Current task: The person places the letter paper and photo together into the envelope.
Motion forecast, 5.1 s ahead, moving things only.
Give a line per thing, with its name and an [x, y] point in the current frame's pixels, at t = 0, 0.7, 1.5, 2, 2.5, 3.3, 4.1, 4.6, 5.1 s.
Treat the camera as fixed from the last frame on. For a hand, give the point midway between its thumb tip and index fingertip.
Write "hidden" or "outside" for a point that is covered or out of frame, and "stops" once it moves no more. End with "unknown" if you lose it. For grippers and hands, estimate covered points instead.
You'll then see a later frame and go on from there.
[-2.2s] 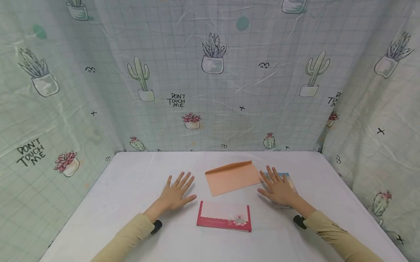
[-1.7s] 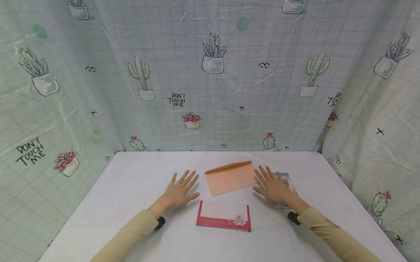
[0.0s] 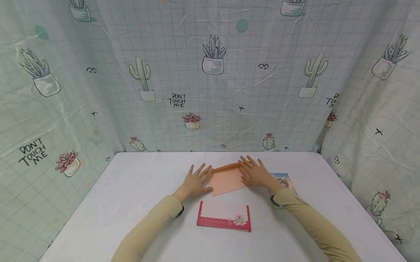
right hand: [238, 169] [238, 168] [237, 167] [234, 164] [234, 162] [236, 165] [236, 168] [245, 173] [258, 174]

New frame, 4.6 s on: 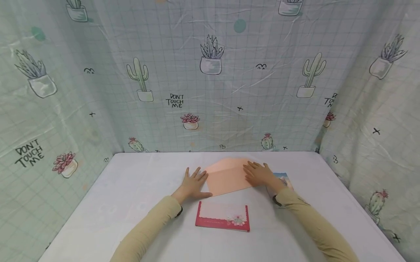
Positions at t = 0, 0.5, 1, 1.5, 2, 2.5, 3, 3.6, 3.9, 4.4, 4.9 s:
kitten photo: [282, 189] [282, 189] [282, 189] [282, 189] [282, 188] [282, 188] [282, 190] [283, 189] [282, 188] [276, 180] [263, 171]
right hand: [244, 172] [257, 173] [269, 176] [271, 180] [271, 179] [272, 179] [277, 175] [284, 171] [289, 171] [291, 169] [280, 167]

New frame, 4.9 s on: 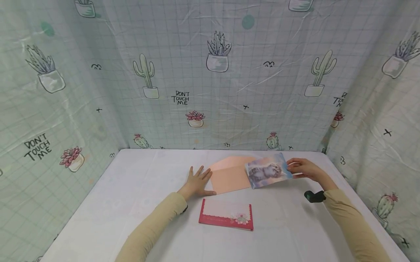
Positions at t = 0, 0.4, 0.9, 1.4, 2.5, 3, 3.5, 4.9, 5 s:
kitten photo: [268, 171] [264, 165] [262, 156] [264, 152] [249, 151] [240, 154] [237, 158] [235, 161] [235, 161]
right hand: [286, 167] [280, 161] [280, 155] [282, 152] [265, 142] [253, 144] [250, 151] stops

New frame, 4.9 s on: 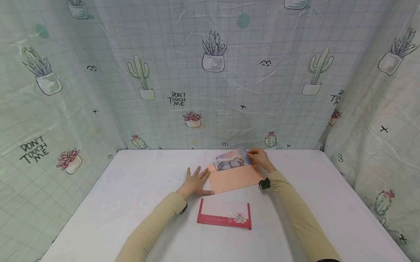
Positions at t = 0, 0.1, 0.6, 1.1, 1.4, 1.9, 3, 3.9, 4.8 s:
right hand: [246, 153] [247, 154] [247, 159] [244, 158] [240, 161] [230, 162] [227, 163] [228, 166] [228, 168]

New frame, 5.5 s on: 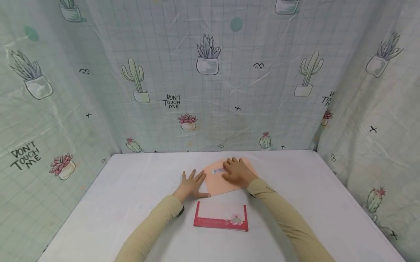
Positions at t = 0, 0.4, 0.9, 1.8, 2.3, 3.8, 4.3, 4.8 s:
right hand: [223, 172] [222, 175] [223, 175] [226, 177] [231, 181] [234, 223] [235, 222] [241, 223]

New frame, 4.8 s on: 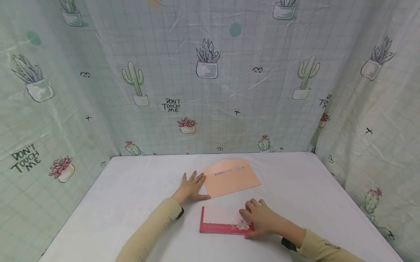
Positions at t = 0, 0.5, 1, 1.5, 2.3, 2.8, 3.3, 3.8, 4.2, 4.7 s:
pink floral letter paper: [227, 221] [228, 220] [229, 223] [229, 223] [229, 223] [229, 222] [229, 223] [231, 218] [234, 215] [237, 204]
right hand: [241, 226] [245, 228] [249, 227] [246, 229] [247, 218] [246, 217] [246, 214] [250, 206] [253, 202] [257, 193]

